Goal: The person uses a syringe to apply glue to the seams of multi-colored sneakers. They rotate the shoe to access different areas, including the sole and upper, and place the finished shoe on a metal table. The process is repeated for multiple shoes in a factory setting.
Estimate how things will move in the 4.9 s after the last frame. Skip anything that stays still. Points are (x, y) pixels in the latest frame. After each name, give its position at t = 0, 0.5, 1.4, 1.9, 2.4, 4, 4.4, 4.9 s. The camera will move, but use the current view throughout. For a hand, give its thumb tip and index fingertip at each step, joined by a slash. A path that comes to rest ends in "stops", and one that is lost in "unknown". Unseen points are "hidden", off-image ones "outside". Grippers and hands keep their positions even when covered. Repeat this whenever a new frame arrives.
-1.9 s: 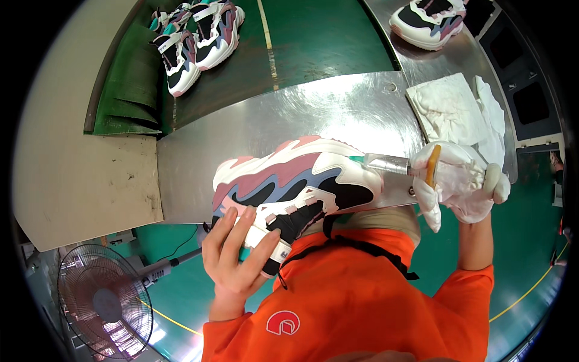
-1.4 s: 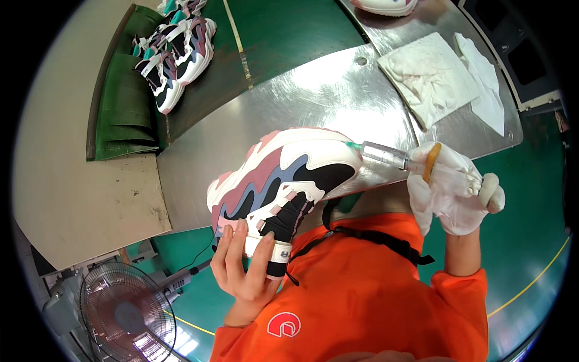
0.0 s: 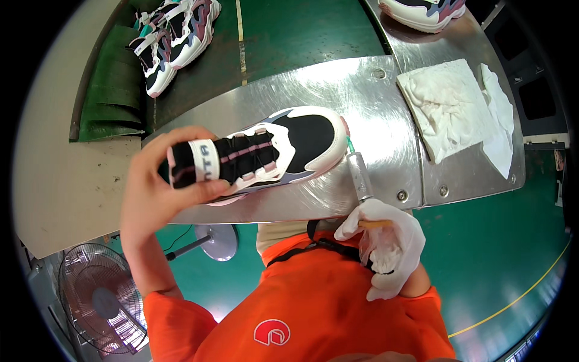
multi-colored sneaker: (258, 154) (252, 145) (276, 174) (254, 164) (221, 209) (257, 154) (273, 161) (277, 166)
glue syringe with green tip: (360, 176) (359, 165) (444, 127) (445, 136) (429, 201) (268, 95) (332, 128) (372, 172)
left hand: (217, 188)/(207, 141) (202, 155)/(202, 115) (243, 251)/(234, 196) (325, 166)/(337, 139) (183, 181)/(195, 76) (172, 99)/(201, 69) (178, 99)/(205, 73) (179, 99)/(206, 75)
right hand: (363, 296)/(358, 211) (364, 291)/(357, 206) (376, 218)/(435, 136) (390, 213)/(439, 146) outside/(489, 225) (448, 168)/(318, 92) (473, 175)/(368, 116) (500, 233)/(410, 159)

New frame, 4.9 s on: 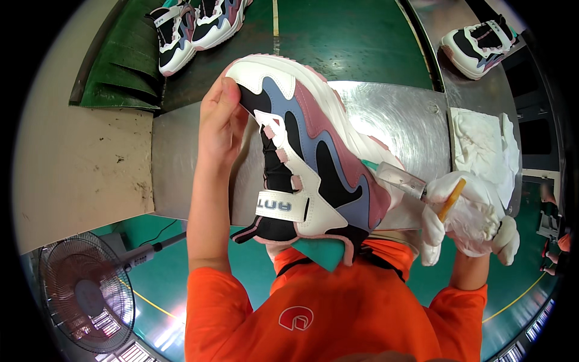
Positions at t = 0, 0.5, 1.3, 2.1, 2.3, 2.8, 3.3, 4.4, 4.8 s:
multi-colored sneaker: (309, 163) (306, 160) (296, 153) (262, 167) (267, 177) (276, 178) (294, 185) (337, 188) (341, 187)
glue syringe with green tip: (403, 180) (419, 194) (426, 182) (420, 176) (413, 178) (410, 181) (416, 188) (432, 214) (464, 165)
left hand: (229, 79)/(251, 62) (224, 71)/(250, 70) (240, 62)/(264, 84) (210, 160)/(215, 154) (221, 200)/(231, 197) (237, 223)/(245, 209) (270, 253)/(278, 242) (318, 271)/(306, 242) (361, 215)/(328, 154)
right hand: (493, 236)/(433, 174) (495, 257)/(443, 193) (484, 247)/(434, 196) (455, 240)/(430, 193) (458, 277)/(429, 193) (438, 280)/(419, 199) (436, 281)/(415, 201) (441, 297)/(436, 218) (402, 240)/(453, 167)

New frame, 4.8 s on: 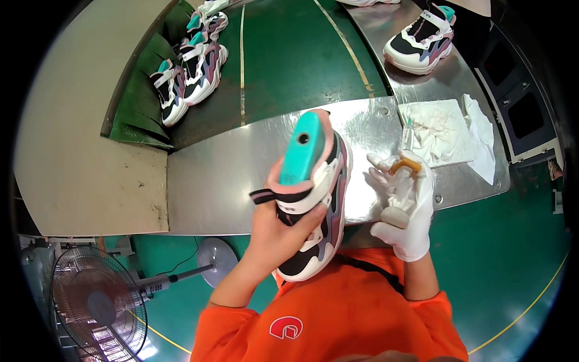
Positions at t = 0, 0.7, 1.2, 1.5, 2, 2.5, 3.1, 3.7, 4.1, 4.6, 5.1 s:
multi-colored sneaker: (309, 195) (304, 178) (300, 171) (279, 138) (208, 99) stops
glue syringe with green tip: (407, 145) (369, 105) (404, 98) (433, 123) (476, 172) (480, 178) (463, 155) (451, 153) (432, 150) stops
multi-colored sneaker: (371, 2) (371, 2) (371, 2) (371, 2) (371, 2) outside (401, 23) (287, 102) (260, 136) (312, 94) (312, 98)
left hand: (323, 211)/(292, 167) (294, 176)/(280, 154) (289, 178)/(271, 150) (261, 127)/(252, 114) (234, 19)/(215, 8) outside (388, 37)/(386, 38) (247, 115)/(236, 87) (250, 199)/(230, 172) (264, 45)/(260, 39) (312, 62)/(296, 70)
right hand: (363, 226)/(402, 152) (342, 203)/(358, 132) (341, 129)/(384, 92) (383, 167)/(425, 119) (430, 206)/(470, 177) (433, 205)/(470, 175) (415, 190)/(452, 161) (412, 191)/(444, 153) (399, 193)/(426, 150) (397, 191)/(425, 151) (397, 198)/(424, 156)

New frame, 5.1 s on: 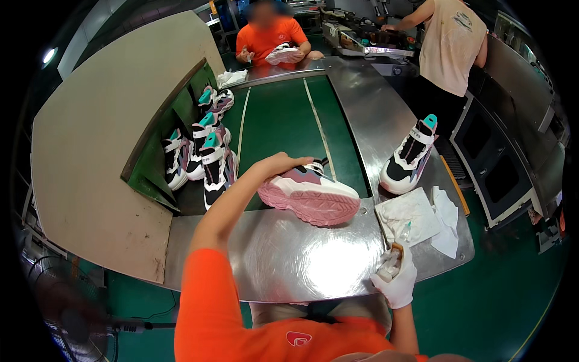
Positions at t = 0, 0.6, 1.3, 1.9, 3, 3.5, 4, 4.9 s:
glue syringe with green tip: (402, 239) (416, 242) (392, 243) (293, 245) (289, 248) (309, 253) (330, 257) (371, 261)
multi-colored sneaker: (309, 195) (266, 273) (277, 275) (279, 269) (282, 272) (286, 273) (288, 274) (298, 277)
left hand: (312, 162)/(297, 164) (269, 264)/(256, 220) (262, 302)/(266, 291) (270, 294)/(277, 285) (273, 297)/(277, 292) (271, 296)/(276, 291) (269, 295)/(274, 289) (271, 293)/(275, 285)
right hand: (371, 276)/(395, 242) (394, 279)/(410, 241) (391, 276)/(392, 247) (367, 252)/(310, 236) (318, 228)/(316, 250) (389, 254)/(326, 253) (415, 260)/(349, 254) (455, 270)/(398, 256)

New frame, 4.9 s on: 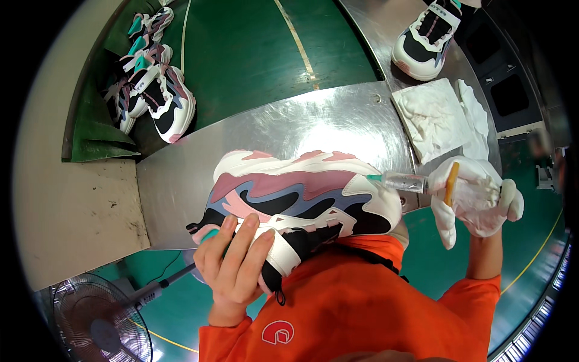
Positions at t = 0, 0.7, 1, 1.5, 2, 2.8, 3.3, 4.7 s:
glue syringe with green tip: (404, 182) (427, 184) (430, 194) (438, 204) (431, 204) (401, 182) (417, 182) (444, 159)
multi-colored sneaker: (299, 208) (316, 204) (320, 202) (320, 202) (326, 192) (322, 146) (321, 154) (321, 189)
left hand: (264, 244)/(268, 232) (302, 253)/(277, 243) (312, 247)/(279, 241) (309, 247)/(281, 240) (308, 235)/(282, 209) (288, 155)/(266, 116) (289, 175)/(266, 127) (295, 253)/(279, 205)
right hand: (516, 218)/(443, 177) (504, 233)/(440, 187) (492, 252)/(439, 198) (498, 263)/(441, 206) (469, 306)/(428, 211) (391, 277)/(401, 208) (415, 291)/(423, 207) (444, 224)/(442, 174)

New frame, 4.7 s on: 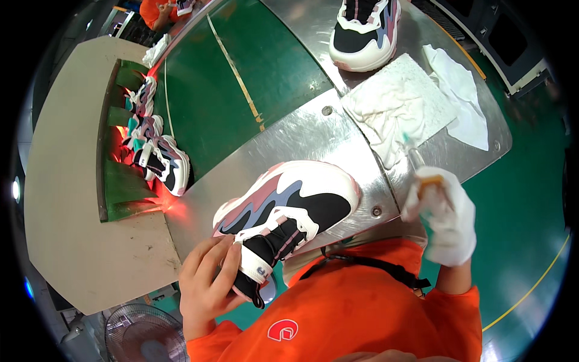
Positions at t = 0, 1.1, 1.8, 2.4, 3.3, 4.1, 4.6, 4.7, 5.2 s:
glue syringe with green tip: (416, 160) (389, 192) (419, 137) (423, 127) (410, 84) (352, 170) (173, 219) (165, 227) (175, 211)
multi-colored sneaker: (282, 217) (291, 209) (293, 210) (295, 208) (276, 184) (182, 258) (196, 243) stops
left hand: (265, 272)/(242, 236) (270, 266)/(249, 237) (272, 268)/(251, 235) (268, 266)/(250, 233) (341, 178)/(347, 153) (158, 242)/(141, 201) (164, 220)/(163, 172) stops
right hand: (419, 239)/(421, 176) (432, 255)/(400, 202) (444, 213)/(430, 152) (399, 230)/(423, 138) (368, 186)/(418, 88) (348, 229)/(356, 166) (208, 315)/(196, 226) (180, 311)/(182, 228) (196, 296)/(191, 216)

